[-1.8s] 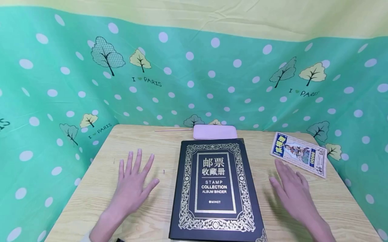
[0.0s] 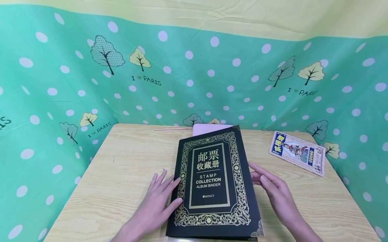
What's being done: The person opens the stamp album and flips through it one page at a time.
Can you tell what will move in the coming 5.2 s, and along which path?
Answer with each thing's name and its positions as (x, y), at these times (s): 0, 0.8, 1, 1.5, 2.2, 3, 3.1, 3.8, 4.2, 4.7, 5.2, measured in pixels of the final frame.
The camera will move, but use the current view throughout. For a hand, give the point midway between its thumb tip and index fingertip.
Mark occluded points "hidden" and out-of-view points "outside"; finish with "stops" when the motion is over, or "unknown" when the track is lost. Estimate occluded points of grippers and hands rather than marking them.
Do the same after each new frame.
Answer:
black stamp album binder: (213, 185) (210, 186) (209, 185) (209, 185) (208, 185) (205, 186) (202, 185) (179, 186) (173, 187) stops
left hand: (179, 189) (195, 191) (210, 204) (231, 224) (224, 221) (172, 204) (164, 201) (102, 173) (76, 177) (87, 176) (146, 187)
right hand: (255, 171) (249, 167) (247, 167) (244, 170) (242, 164) (232, 175) (232, 176) (231, 182) (231, 182) unknown

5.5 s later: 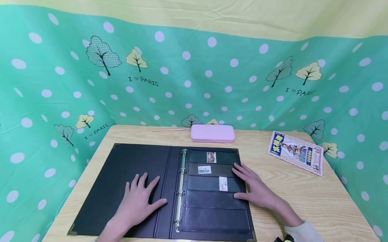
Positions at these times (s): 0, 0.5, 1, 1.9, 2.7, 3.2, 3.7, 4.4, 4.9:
right hand: (230, 183) (230, 182) (236, 168) (232, 169) (229, 172) (232, 167) (233, 164) (238, 166) (230, 176)

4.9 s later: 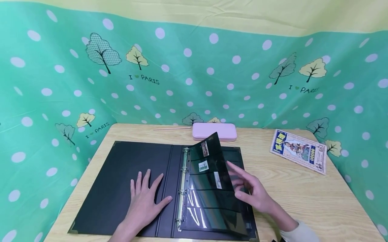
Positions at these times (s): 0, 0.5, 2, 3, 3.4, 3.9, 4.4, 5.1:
left hand: (164, 188) (171, 182) (181, 179) (147, 162) (141, 163) (140, 161) (133, 158) (116, 164)

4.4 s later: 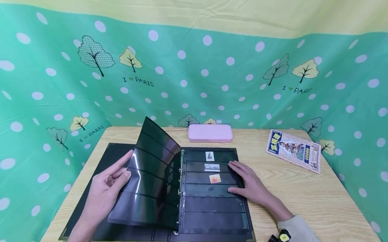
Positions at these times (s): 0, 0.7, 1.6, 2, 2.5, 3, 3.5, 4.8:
left hand: (127, 162) (110, 168) (117, 179) (121, 183) (135, 183) (139, 180) (141, 181) unknown

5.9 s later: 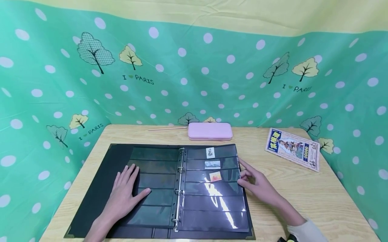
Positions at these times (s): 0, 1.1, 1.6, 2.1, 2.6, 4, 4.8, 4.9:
left hand: (141, 179) (149, 179) (163, 180) (175, 177) (178, 178) (132, 166) (125, 156) (123, 156)
right hand: (237, 170) (236, 184) (220, 195) (205, 201) (209, 191) (223, 186) unknown

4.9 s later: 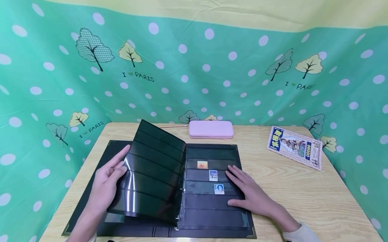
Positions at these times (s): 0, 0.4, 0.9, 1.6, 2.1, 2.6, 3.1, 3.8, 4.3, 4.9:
left hand: (123, 155) (113, 159) (112, 165) (120, 175) (123, 179) (132, 178) unknown

